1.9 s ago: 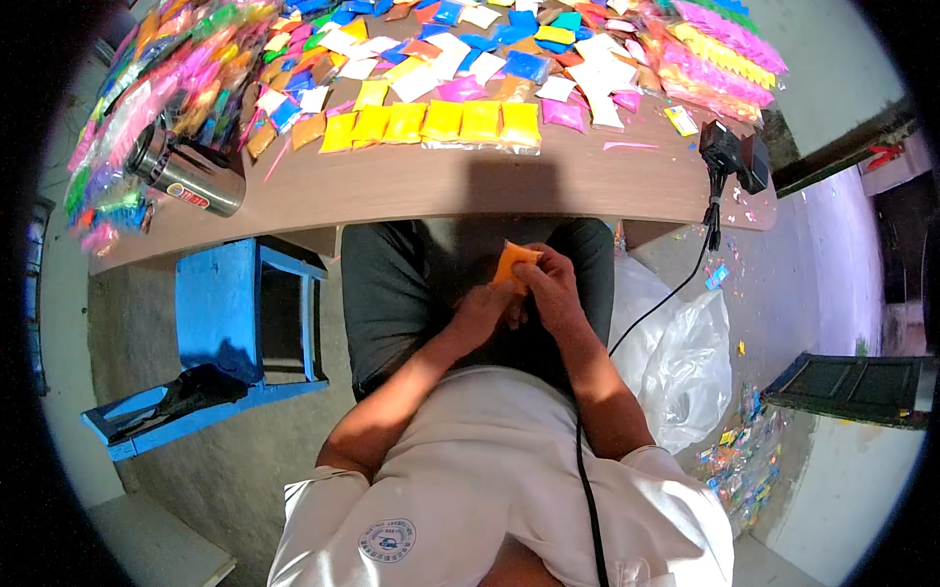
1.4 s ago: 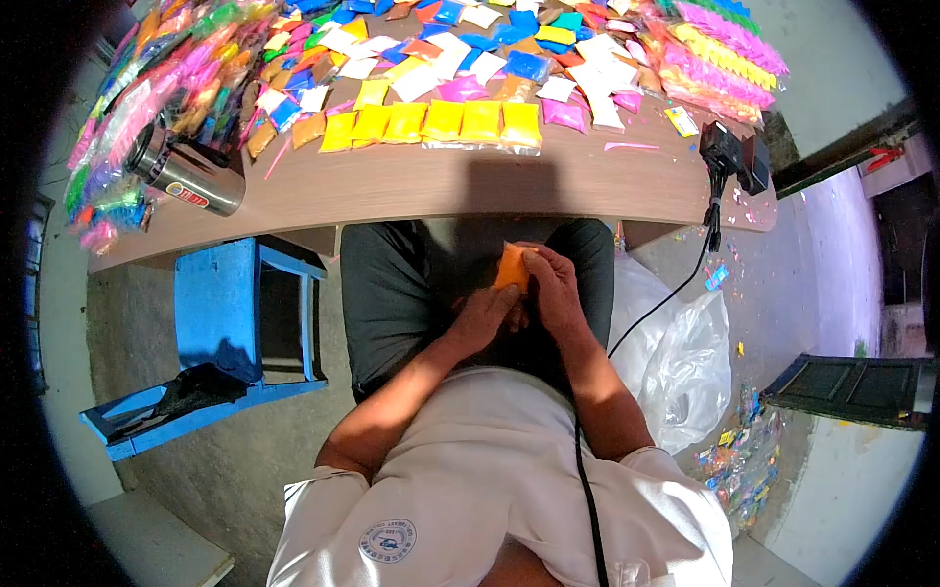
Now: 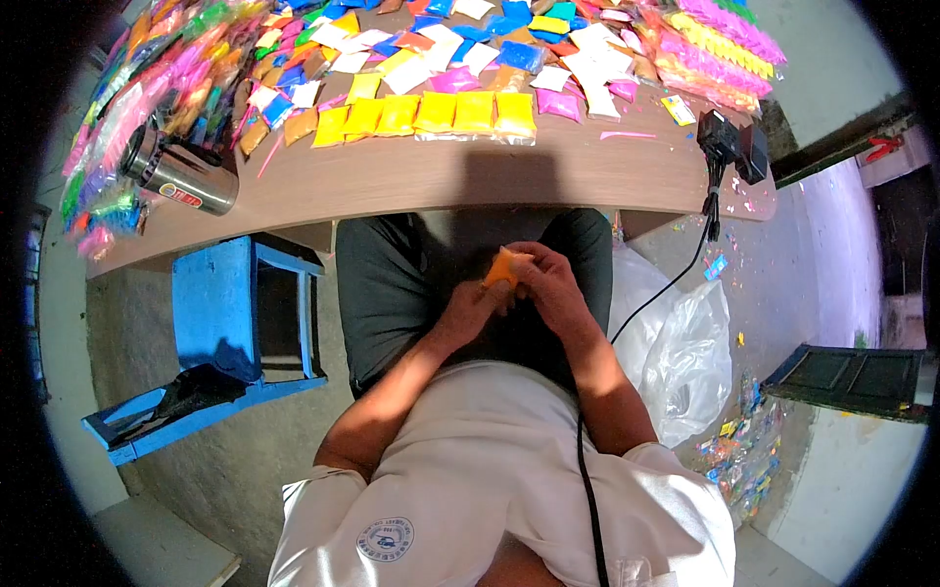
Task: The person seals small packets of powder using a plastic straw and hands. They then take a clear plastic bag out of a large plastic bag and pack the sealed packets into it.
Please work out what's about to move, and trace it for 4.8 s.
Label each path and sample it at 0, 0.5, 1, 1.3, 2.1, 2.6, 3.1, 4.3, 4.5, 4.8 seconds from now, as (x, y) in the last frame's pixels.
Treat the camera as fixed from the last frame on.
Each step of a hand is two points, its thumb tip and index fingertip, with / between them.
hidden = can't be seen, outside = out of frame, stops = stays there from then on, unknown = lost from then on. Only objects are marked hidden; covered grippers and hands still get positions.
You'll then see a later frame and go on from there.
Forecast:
orange-yellow powder packet: (504, 269) (507, 266) (510, 270) (509, 267) (514, 270) (509, 262) (512, 271) (515, 279) (518, 282) (512, 276)
left hand: (504, 285)/(505, 304) (499, 283)/(504, 305) (503, 287)/(507, 306) (501, 282)/(505, 310) (482, 269)/(502, 293) (488, 274)/(500, 295) (496, 282)/(500, 301) (501, 288)/(500, 309) (505, 291)/(502, 311) (499, 286)/(497, 308)

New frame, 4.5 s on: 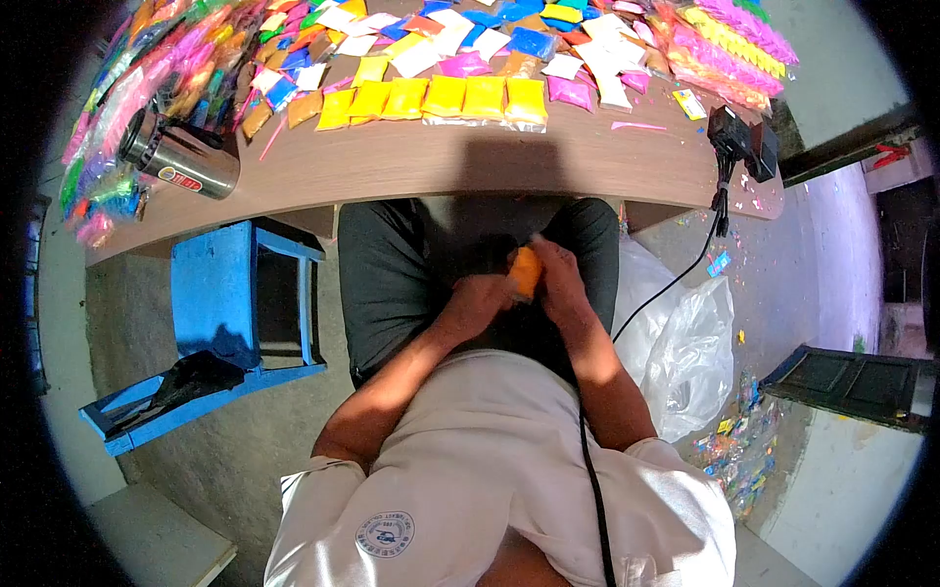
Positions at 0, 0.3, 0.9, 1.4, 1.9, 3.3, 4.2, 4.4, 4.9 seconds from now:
orange-yellow powder packet: (524, 271) (519, 265) (519, 273) (515, 264) (513, 264) (509, 269) (508, 261) (511, 261) (516, 254)
right hand: (534, 243)/(518, 248) (540, 245)/(521, 244) (524, 259)/(515, 253) (532, 249)/(519, 249) (512, 273)/(505, 259) (519, 253)/(505, 255) (506, 264)/(498, 270) (506, 267)/(498, 272) (512, 256)/(510, 244)

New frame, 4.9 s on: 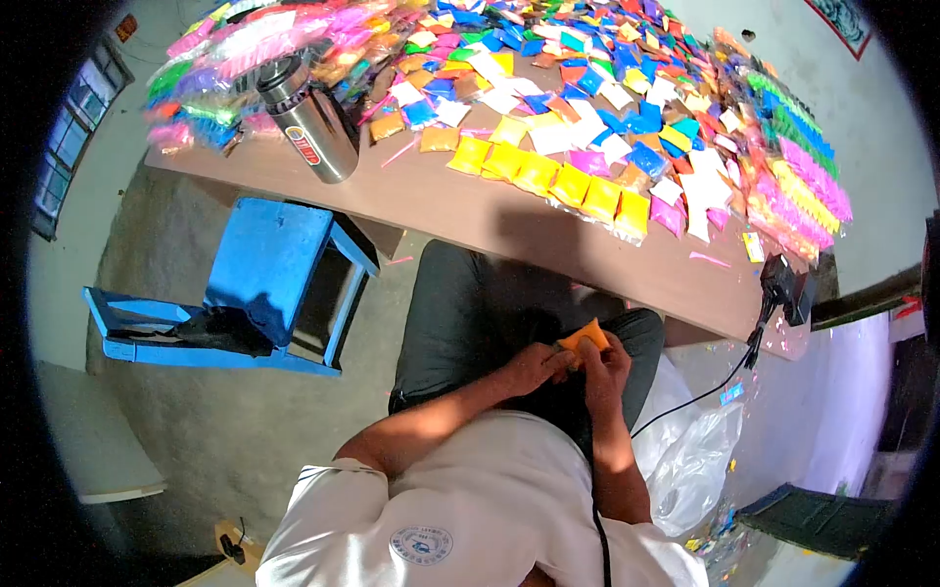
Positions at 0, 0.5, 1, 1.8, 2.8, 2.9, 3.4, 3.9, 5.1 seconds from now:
orange-yellow powder packet: (585, 340) (525, 150) (470, 153) stops
left hand: (572, 353)/(560, 376) (538, 326)/(536, 351) (523, 315)/(521, 342) (510, 369)/(497, 394) (506, 355)/(493, 380) (504, 352)/(491, 378) stops
right hand: (585, 342)/(584, 331) (517, 157)/(518, 144) (479, 137)/(484, 124) (551, 428)/(566, 415) (544, 408)/(550, 406) (543, 405)/(549, 398) (531, 401)/(532, 399) (569, 570)/(562, 563) outside

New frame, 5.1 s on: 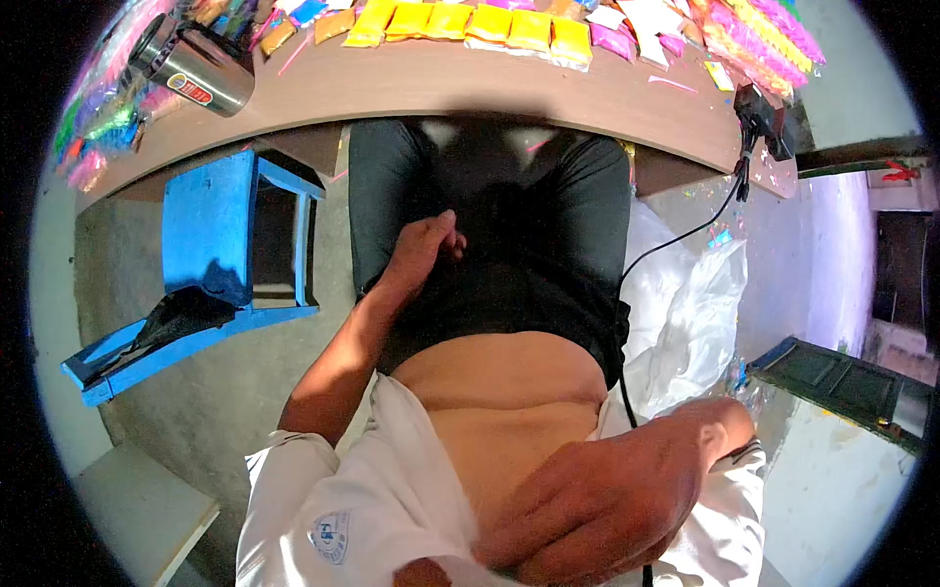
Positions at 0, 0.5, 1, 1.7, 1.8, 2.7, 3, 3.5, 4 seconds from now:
left hand: (450, 213)/(450, 245) (444, 214)/(445, 243) (443, 213)/(444, 241) (443, 211)/(446, 240) (443, 212)/(444, 240) (454, 208)/(454, 235) (463, 200)/(463, 222) (435, 145)/(432, 167) (476, 109)/(479, 136)
right hand: outside/(520, 578) outside/(526, 584) outside/(430, 579) (639, 559)/(538, 538) (616, 514)/(556, 491) (578, 328)/(569, 311) (594, 266)/(592, 258) (424, 329)/(443, 311) (459, 219)/(470, 217)

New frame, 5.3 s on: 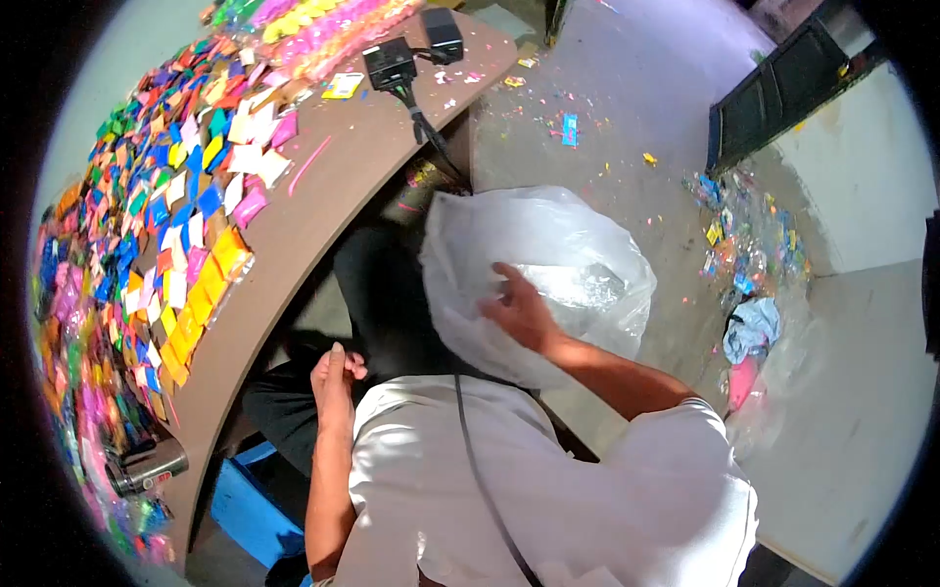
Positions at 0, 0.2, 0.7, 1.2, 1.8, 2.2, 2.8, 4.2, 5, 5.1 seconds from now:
large translucent plastic bag: (538, 282) (538, 276) (562, 271) (566, 270) (554, 277) (556, 279) (548, 283) stops
left hand: (337, 345)/(347, 367) (371, 282)/(394, 310) (482, 284)/(477, 300) (486, 277)/(471, 300) (488, 255)/(478, 283) (490, 260)/(480, 286) (458, 267)/(462, 292) (451, 272)/(452, 296) (449, 272)/(447, 300) (450, 273)/(447, 302)
right hand: (483, 304)/(496, 266) (477, 311)/(482, 271) (515, 310)/(502, 283) (611, 197)/(613, 192) (593, 261)/(600, 259) (542, 275)/(560, 257) (566, 258)/(566, 254) (606, 251)/(604, 256) (638, 204)/(634, 221) (589, 225)/(574, 238)

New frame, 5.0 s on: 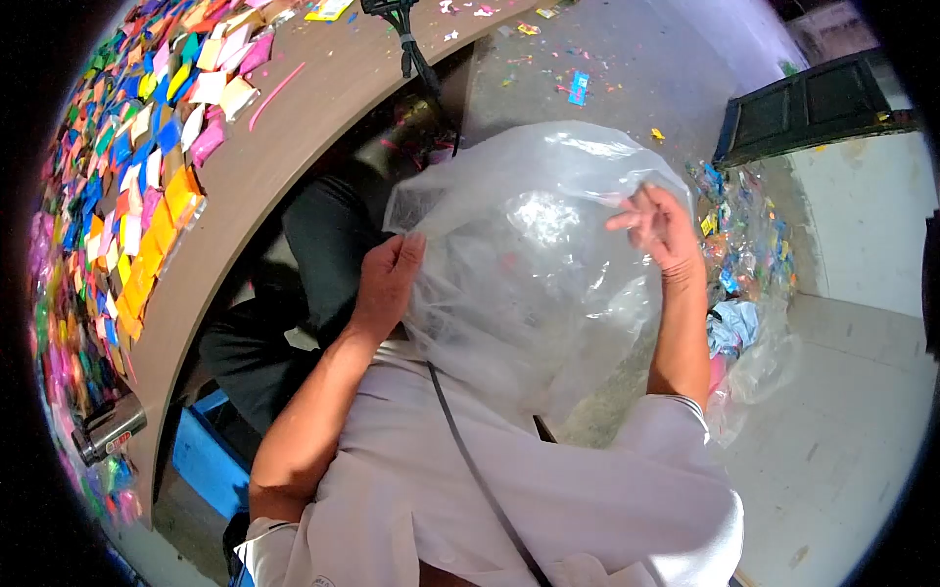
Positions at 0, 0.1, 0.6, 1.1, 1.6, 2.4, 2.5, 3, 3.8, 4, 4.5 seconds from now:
large translucent plastic bag: (536, 261) (533, 258) (533, 254) (530, 255) (530, 258) (521, 257) (524, 256) (534, 258) (534, 261) (535, 263) (513, 267)
small clear plastic bag: (560, 237) (560, 237) (560, 237) (560, 237) (560, 237) (541, 255) (545, 253) (539, 258) (540, 265) (554, 266) (529, 264)
left hand: (421, 235)/(415, 267) (422, 236)/(415, 268) (429, 238)/(422, 268) (429, 236)/(420, 268) (443, 236)/(434, 266) (430, 235)/(427, 263) (433, 236)/(430, 264) (432, 243)/(437, 259) (427, 238)/(425, 263) (424, 238)/(421, 263) (410, 241)/(411, 269)
right hand: (654, 189)/(646, 208) (594, 202)/(573, 213) (446, 271)/(454, 269) (574, 215)/(585, 213) (493, 246)/(491, 242) (559, 234)/(563, 233) (555, 233)/(559, 231) (541, 257)/(546, 243) (550, 246)/(557, 249) (584, 240)/(587, 247) (596, 233)/(594, 246)

